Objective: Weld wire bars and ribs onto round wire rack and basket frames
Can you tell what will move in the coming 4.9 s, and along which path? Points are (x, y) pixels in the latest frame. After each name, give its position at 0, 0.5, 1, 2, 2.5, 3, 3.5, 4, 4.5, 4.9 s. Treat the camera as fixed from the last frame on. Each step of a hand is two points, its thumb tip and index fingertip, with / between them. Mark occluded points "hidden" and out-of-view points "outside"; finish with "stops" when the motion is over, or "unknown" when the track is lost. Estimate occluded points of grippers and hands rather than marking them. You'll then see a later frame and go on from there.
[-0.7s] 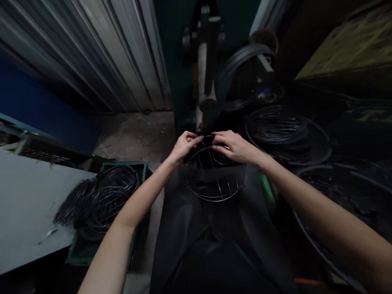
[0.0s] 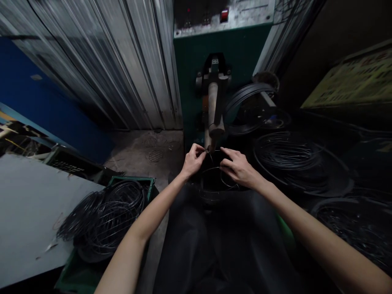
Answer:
left hand: (206, 152)/(204, 151) (211, 148)/(206, 147) stops
right hand: (222, 167)/(221, 166) (220, 156)/(218, 156) (220, 155)/(218, 155) (219, 153)/(217, 153) (219, 153)/(217, 153) (219, 152)/(216, 151) (240, 151)/(234, 150) (239, 156)/(232, 156) (240, 162)/(234, 163) (243, 173)/(237, 175)

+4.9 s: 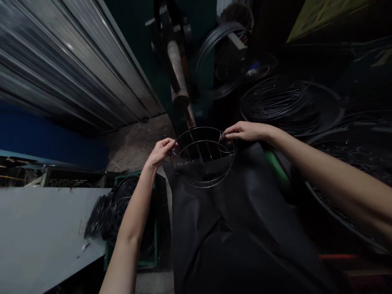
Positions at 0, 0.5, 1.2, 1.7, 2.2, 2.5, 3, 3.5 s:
round wire basket rack: (203, 157) (214, 172) (213, 169) (209, 163) (202, 151) (201, 144) (202, 146) (202, 148)
left hand: (176, 140)/(176, 145) (183, 158)/(184, 162) (185, 155)/(187, 160) (178, 147)/(181, 151) (174, 142)/(178, 144) (174, 132)/(177, 135) (175, 128)/(178, 132) (175, 129)/(178, 133)
right hand: (224, 137)/(221, 141) (241, 157)/(234, 156) (235, 151)/(229, 151) (224, 137)/(221, 138) (221, 128)/(217, 130) (218, 121)/(215, 123) (218, 124)/(216, 125) (218, 126)/(216, 128)

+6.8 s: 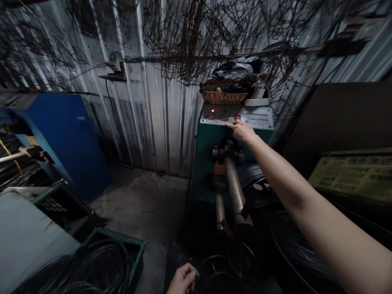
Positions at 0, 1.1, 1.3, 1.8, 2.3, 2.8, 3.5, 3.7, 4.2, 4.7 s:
round wire basket rack: (222, 276) outside outside outside outside outside (219, 282) (220, 271) (218, 252) (216, 253)
left hand: (197, 271)/(198, 279) outside/(209, 278) outside/(206, 272) outside/(212, 290) outside/(198, 288) outside outside outside (205, 289)/(204, 288) (202, 291)/outside
right hand: (235, 131)/(228, 124) outside outside unknown

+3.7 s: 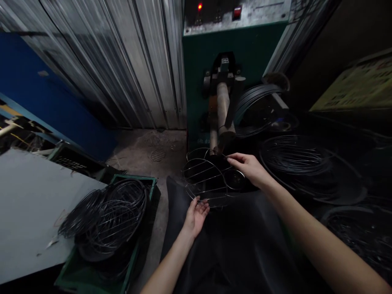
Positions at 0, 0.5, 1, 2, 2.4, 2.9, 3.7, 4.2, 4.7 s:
round wire basket rack: (208, 177) (207, 168) (205, 168) (205, 171) (203, 174) (187, 184) (236, 245) (237, 255) (237, 260)
left hand: (196, 197)/(199, 197) (198, 190)/(198, 190) (195, 190)/(193, 193) (193, 188)/(193, 195) (185, 191)/(181, 190) (166, 194)/(168, 187) (194, 220)/(193, 219) (180, 208)/(185, 199) (203, 215)/(199, 203)
right hand: (227, 158)/(225, 158) (221, 148)/(221, 150) (220, 148)/(222, 148) (221, 151)/(223, 150) (226, 162)/(228, 163) (216, 189)/(217, 190) (275, 207)/(264, 198) (244, 200)/(239, 200) (245, 205)/(239, 205)

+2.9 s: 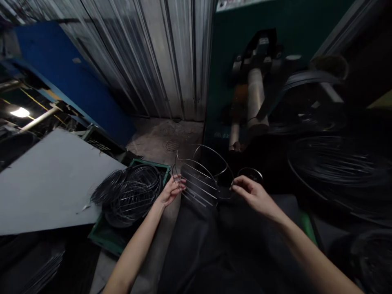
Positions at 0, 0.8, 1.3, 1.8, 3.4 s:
round wire basket rack: (201, 177) (248, 243) (246, 252) (247, 257) (161, 156)
left hand: (180, 184)/(181, 178) (206, 212)/(206, 211) (193, 198)/(198, 191) (216, 209)/(212, 197) (145, 150)/(143, 152)
right hand: (232, 186)/(232, 187) (298, 214)/(285, 202) (261, 201)/(255, 200) (262, 207)/(255, 205) unknown

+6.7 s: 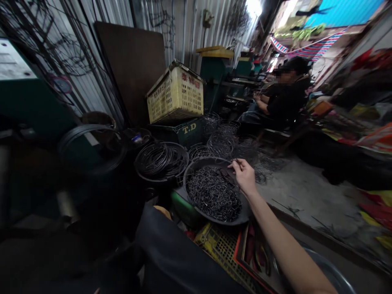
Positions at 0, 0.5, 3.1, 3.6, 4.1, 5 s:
right hand: (232, 161)/(230, 162) outside unknown

